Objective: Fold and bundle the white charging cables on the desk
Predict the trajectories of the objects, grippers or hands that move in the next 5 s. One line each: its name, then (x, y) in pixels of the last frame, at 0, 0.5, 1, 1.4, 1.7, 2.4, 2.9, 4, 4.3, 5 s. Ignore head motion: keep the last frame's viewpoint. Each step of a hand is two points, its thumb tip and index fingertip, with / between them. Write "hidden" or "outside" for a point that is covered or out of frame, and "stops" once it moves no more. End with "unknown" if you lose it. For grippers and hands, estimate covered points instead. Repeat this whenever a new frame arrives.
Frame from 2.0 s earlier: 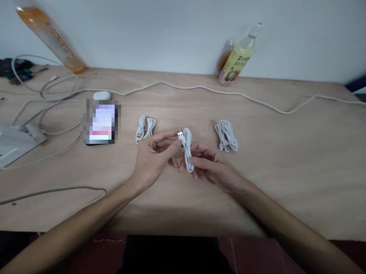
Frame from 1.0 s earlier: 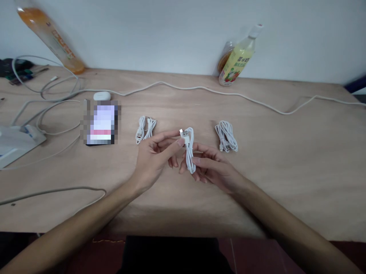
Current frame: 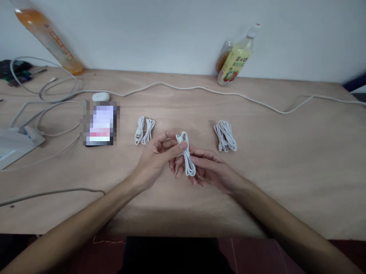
left hand: (195, 144)/(184, 145) (193, 145)/(184, 138) (197, 152)/(183, 139) (196, 154)/(183, 138) (198, 157)/(184, 139) (196, 149)/(185, 136) (192, 142)/(186, 133) (193, 146)/(188, 133) (188, 142)/(186, 126) (187, 139)/(191, 133)
right hand: (188, 158)/(177, 165) (187, 156)/(179, 166) (190, 157)/(180, 166) (191, 157)/(183, 171) (191, 159)/(185, 178) (191, 157)/(184, 176) (194, 148)/(185, 169) (178, 166)/(192, 167) (184, 156)/(184, 164) (186, 153)/(183, 157)

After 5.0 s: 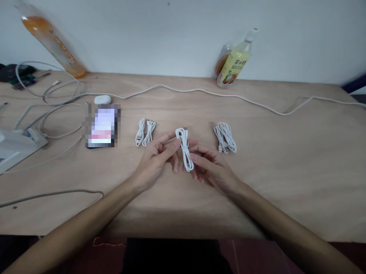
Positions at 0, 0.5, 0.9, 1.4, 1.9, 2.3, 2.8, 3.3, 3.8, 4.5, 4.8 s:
left hand: (187, 140)/(191, 134) (189, 143)/(191, 133) (187, 143)/(192, 134) (189, 141)/(194, 136) (189, 141)/(193, 138) (189, 143)/(189, 136) (192, 153)/(188, 135) (192, 152)/(188, 134) (193, 152)/(187, 137) (194, 150)/(186, 138) (193, 149)/(185, 139)
right hand: (186, 155)/(183, 158) (186, 158)/(180, 156) (182, 160)/(182, 155) (185, 155)/(180, 153) (185, 156)/(178, 153) (186, 153)/(186, 158) (187, 153)/(188, 158) (185, 153)/(187, 154) (184, 154)/(189, 153) (185, 152)/(186, 149) (185, 153)/(186, 151)

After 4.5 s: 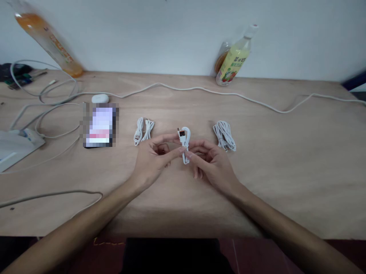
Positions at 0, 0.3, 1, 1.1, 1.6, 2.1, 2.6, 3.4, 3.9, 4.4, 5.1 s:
white bundled charging cable: (185, 146) (185, 146) (185, 146) (186, 146) (185, 146) (184, 148) (182, 149) (187, 151) (211, 136) (213, 136) (215, 136)
left hand: (193, 149)/(185, 137) (191, 148)/(184, 138) (190, 149)/(182, 134) (191, 149)/(183, 135) (192, 150)/(186, 147) (193, 148)/(186, 147) (193, 150)/(180, 152) (195, 153)/(182, 148) (189, 147)/(179, 142) (189, 148)/(180, 143) (185, 145)/(180, 143)
right hand: (183, 151)/(184, 148) (183, 152)/(185, 150) (184, 152)/(186, 152) (184, 152)/(186, 151) (184, 151)/(185, 149) (182, 154)/(185, 147) (180, 157)/(182, 160) (185, 156)/(191, 160) (212, 138)/(212, 144) (214, 136)/(216, 141) (217, 137)/(217, 138)

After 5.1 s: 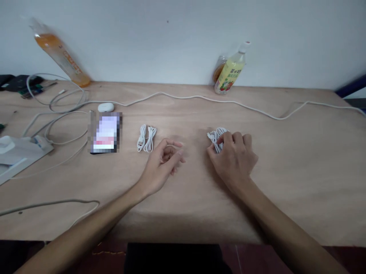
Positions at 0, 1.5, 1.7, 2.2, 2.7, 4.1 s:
white bundled charging cable: (150, 139) (179, 146) (182, 148) (185, 155) (185, 156) (184, 158)
left hand: (185, 151)/(181, 149) (181, 147)/(182, 147) (186, 147)/(189, 152) (193, 152)/(195, 152) (194, 155)/(195, 155) (193, 156)/(195, 156)
right hand: (216, 143)/(216, 144) (195, 152)/(194, 157) (194, 154)/(189, 151) (191, 156)/(189, 155) (193, 154)/(189, 156) (190, 159)/(185, 159)

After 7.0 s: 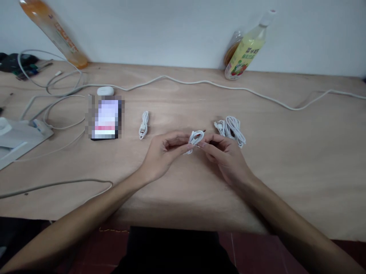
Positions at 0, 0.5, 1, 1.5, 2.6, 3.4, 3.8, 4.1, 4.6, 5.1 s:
white bundled charging cable: (194, 142) (193, 142) (191, 145) (188, 145) (189, 145) (177, 131) (178, 133) (176, 128) stops
thin white twist tie: (197, 145) (196, 146) (195, 144) (193, 147) hidden (191, 139) (193, 139) (193, 140) (194, 142) (192, 145)
left hand: (200, 147)/(200, 141) (196, 148)/(196, 140) (199, 148)/(195, 141) (196, 144)/(193, 144) (191, 142)/(202, 141) (183, 141)/(179, 121) (178, 137)/(181, 132) (182, 138)/(185, 134) (190, 142)/(192, 144) (188, 148)/(192, 149)
right hand: (196, 143)/(198, 149) (196, 144)/(199, 148) (199, 145)/(197, 149) (199, 150)/(190, 157) (201, 143)/(195, 148) (197, 143)/(197, 146) (196, 143)/(197, 146) (196, 143)/(197, 146) (195, 144)/(196, 147) (193, 147)/(191, 150)

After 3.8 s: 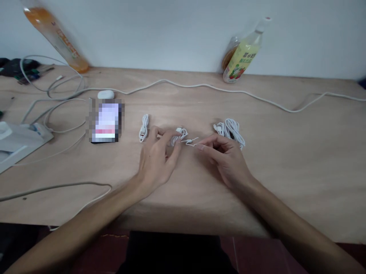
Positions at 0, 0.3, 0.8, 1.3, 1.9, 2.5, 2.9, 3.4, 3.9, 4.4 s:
thin white twist tie: (193, 142) (193, 142) (194, 145) (192, 148) (193, 151) (192, 150) (191, 150) (192, 150) (194, 152) (194, 149)
left hand: (178, 140)/(181, 134) (182, 141)/(185, 137) (190, 145)/(191, 146) (188, 150)/(192, 152) (189, 151)/(192, 151) (190, 149)/(192, 150) (191, 148)/(191, 150) (191, 147)/(191, 151) (193, 149)/(192, 156) (191, 148)/(191, 151)
right hand: (196, 146)/(197, 148) (196, 146)/(197, 149) (195, 147)/(196, 149) (192, 149)/(191, 153) (198, 149)/(192, 154) (197, 148)/(191, 148) (196, 148)/(193, 149) (196, 147)/(192, 148) (198, 149)/(192, 152) (197, 146)/(196, 151)

